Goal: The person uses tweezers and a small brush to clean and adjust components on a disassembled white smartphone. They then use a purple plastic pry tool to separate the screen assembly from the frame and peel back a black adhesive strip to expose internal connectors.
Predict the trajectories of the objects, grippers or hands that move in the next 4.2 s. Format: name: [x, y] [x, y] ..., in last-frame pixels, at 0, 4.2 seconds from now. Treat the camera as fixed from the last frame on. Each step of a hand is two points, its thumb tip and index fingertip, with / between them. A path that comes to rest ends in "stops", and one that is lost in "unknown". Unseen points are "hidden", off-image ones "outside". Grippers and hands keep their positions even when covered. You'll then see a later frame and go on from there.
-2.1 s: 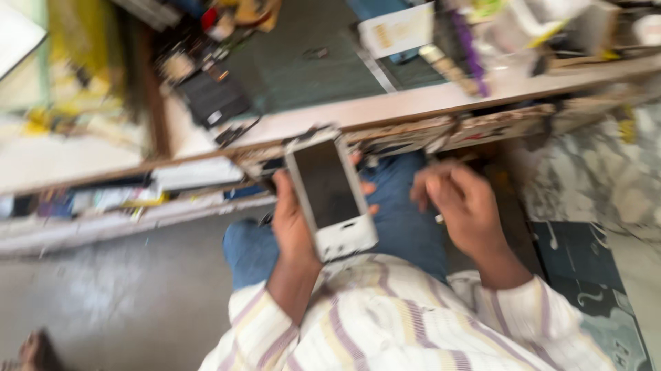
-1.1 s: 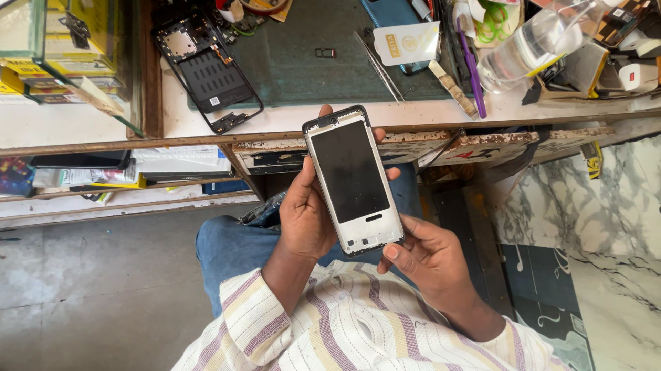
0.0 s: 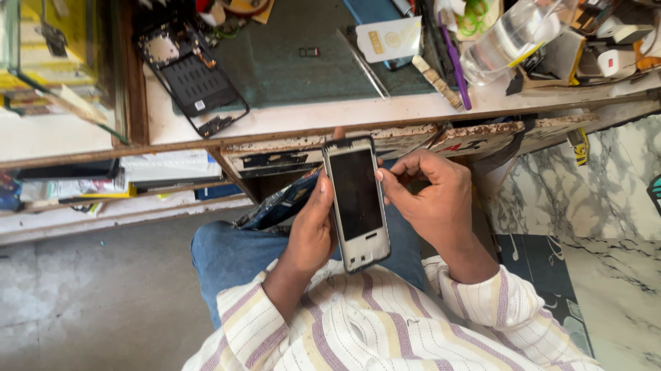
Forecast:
disassembled smartphone chassis: [356, 204] [274, 218]
left hand: [322, 178]/[346, 144] [237, 196]/[290, 183]
right hand: [383, 172]/[395, 176] outside

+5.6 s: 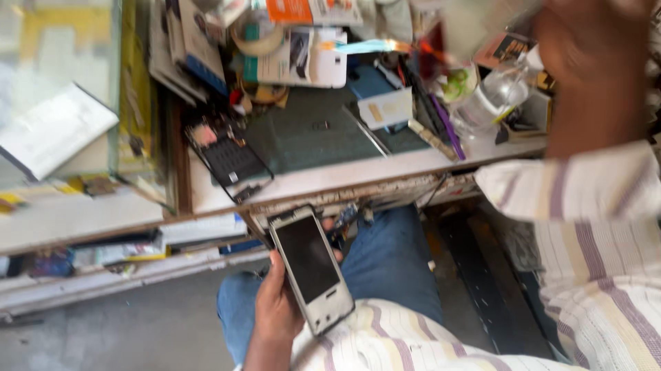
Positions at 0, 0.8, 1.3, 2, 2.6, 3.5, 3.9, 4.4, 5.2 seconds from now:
disassembled smartphone chassis: [311, 269] [305, 261] [318, 264] [324, 272] [325, 270] [327, 273] [333, 273] [336, 289] [332, 284]
phone display panel with flex cable: hidden [479, 238] [438, 256] [428, 251] [409, 251] [394, 255] [369, 265] [347, 286] [337, 278]
left hand: [270, 251]/[314, 225] [295, 291]/[284, 215] [314, 300]/[295, 220] [323, 308]/[305, 225] [324, 307]/[304, 227] [326, 305]/[308, 228] [338, 301]/[312, 232] [343, 300]/[321, 240] [334, 281]/[307, 234]

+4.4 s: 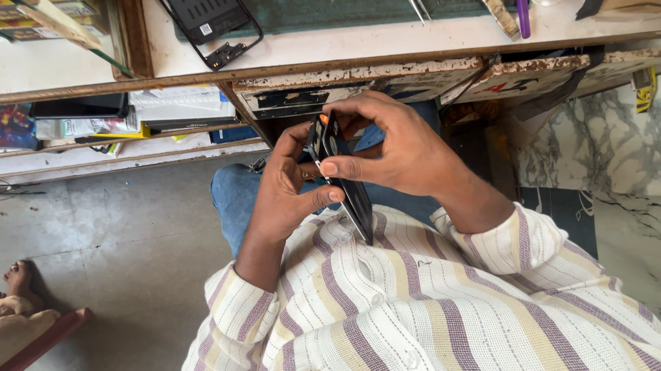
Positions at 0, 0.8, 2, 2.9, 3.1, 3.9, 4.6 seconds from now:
disassembled smartphone chassis: [333, 183] [329, 177] [307, 165] [340, 149] [338, 149] [314, 163] [322, 164]
phone display panel with flex cable: [346, 180] [336, 171] [308, 156] hidden hidden hidden hidden
left hand: [341, 195]/[320, 126] [332, 174]/[304, 117] [284, 152]/[258, 97] [271, 136]/[276, 133] [272, 133]/[279, 132] [272, 133]/[289, 104] [310, 147]/[310, 116]
right hand: [329, 172]/[327, 114] [339, 173]/[320, 136] [375, 178]/[340, 156] [384, 169]/[370, 161] [382, 166]/[367, 159] [370, 169]/[359, 143] [346, 173]/[337, 142]

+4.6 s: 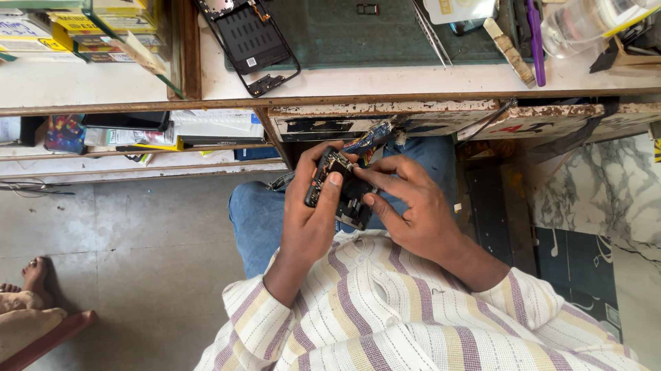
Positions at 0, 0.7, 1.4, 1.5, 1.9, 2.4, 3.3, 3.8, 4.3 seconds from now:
left hand: [336, 173]/[338, 145] [349, 183]/[354, 158] [343, 178]/[352, 155] [344, 178]/[353, 156] [330, 184]/[352, 149] [327, 160]/[341, 145] [323, 155]/[343, 143] [324, 151]/[347, 139] [327, 151]/[350, 138]
right hand: [366, 199]/[360, 170] [365, 196]/[367, 188] [371, 203]/[375, 213] [374, 198]/[376, 209] [359, 167]/[355, 176] [346, 194]/[346, 178] [348, 205]/[350, 184] stops

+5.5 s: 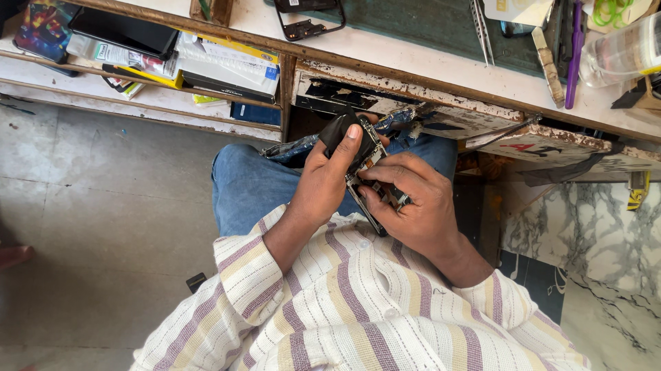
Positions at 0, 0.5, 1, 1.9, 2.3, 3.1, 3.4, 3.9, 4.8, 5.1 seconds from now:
disassembled smartphone chassis: [362, 173] [362, 172] [359, 170] [367, 177] [376, 175] [385, 179] [388, 178] [390, 179] [383, 178] [376, 173]
left hand: [351, 126]/[376, 122] [354, 126]/[377, 122] [348, 126]/[372, 126] [349, 130]/[373, 123] [366, 128]/[378, 122] [374, 169]/[376, 154] [378, 173]/[376, 163] [377, 176]/[378, 166] [373, 178]/[372, 165] [364, 163]/[366, 147]
right hand: [363, 191]/[366, 174] [363, 190]/[364, 173] [357, 192]/[357, 175] [382, 169]/[393, 139] [375, 168]/[375, 146] [381, 171]/[381, 143] [384, 176]/[382, 152] [386, 181]/[380, 154] [378, 181]/[375, 156] [380, 171]/[377, 146]

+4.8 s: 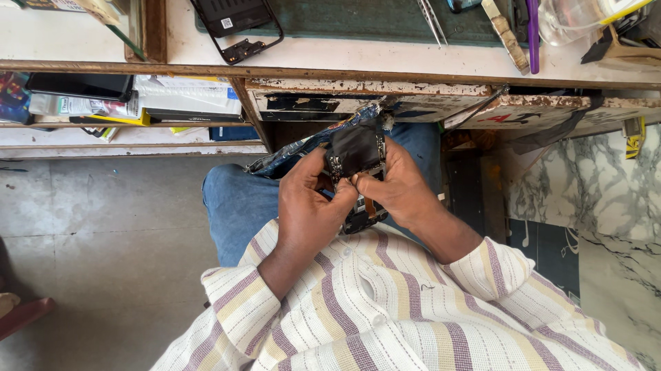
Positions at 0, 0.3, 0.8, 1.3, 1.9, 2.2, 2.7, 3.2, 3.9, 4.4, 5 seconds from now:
disassembled smartphone chassis: [358, 177] [351, 173] [346, 163] [344, 158] [339, 158] [337, 158] [336, 162] [336, 163] [333, 165] [334, 161] [326, 166]
left hand: [347, 180]/[344, 166] [336, 165]/[335, 149] [339, 172]/[332, 148] [350, 182]/[335, 146] [337, 162]/[334, 150] [330, 155]/[333, 147] [323, 155]/[330, 152] [322, 157]/[326, 154] [318, 157]/[324, 153] [321, 156]/[325, 152] [313, 163]/[314, 154]
right hand: [356, 180]/[347, 155] [355, 170]/[347, 145] [370, 163]/[360, 143] [368, 160]/[359, 140] [363, 163]/[354, 141] [362, 163]/[352, 141] [361, 166]/[351, 142] [362, 169]/[352, 142] [360, 173]/[349, 146] [363, 167]/[350, 144] [357, 183]/[342, 151]

